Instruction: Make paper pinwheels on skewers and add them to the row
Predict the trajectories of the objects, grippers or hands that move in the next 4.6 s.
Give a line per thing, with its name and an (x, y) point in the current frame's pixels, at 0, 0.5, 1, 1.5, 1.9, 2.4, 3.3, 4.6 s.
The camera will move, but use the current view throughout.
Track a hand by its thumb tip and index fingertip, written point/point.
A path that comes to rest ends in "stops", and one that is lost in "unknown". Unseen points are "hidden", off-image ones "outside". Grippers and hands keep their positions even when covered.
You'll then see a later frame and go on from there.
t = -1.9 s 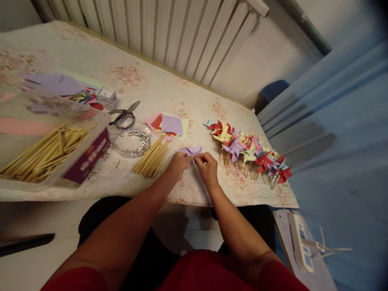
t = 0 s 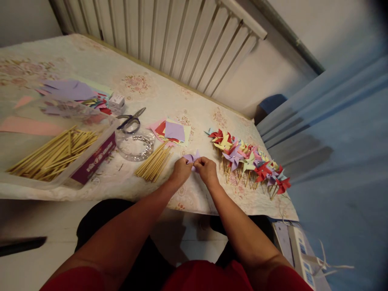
left hand: (190, 163)/(191, 166) (190, 164)/(191, 166) (191, 164)/(191, 167) (190, 164)/(190, 167) (191, 164)/(190, 167) (192, 163)/(190, 167) (194, 165)/(193, 165) (200, 164)/(197, 163)
right hand: (196, 164)/(195, 166) (194, 163)/(194, 166) (194, 164)/(195, 166) (194, 163)/(194, 166) (193, 163)/(194, 166) (193, 163)/(197, 166) (194, 164)/(195, 164) (211, 168)/(210, 171)

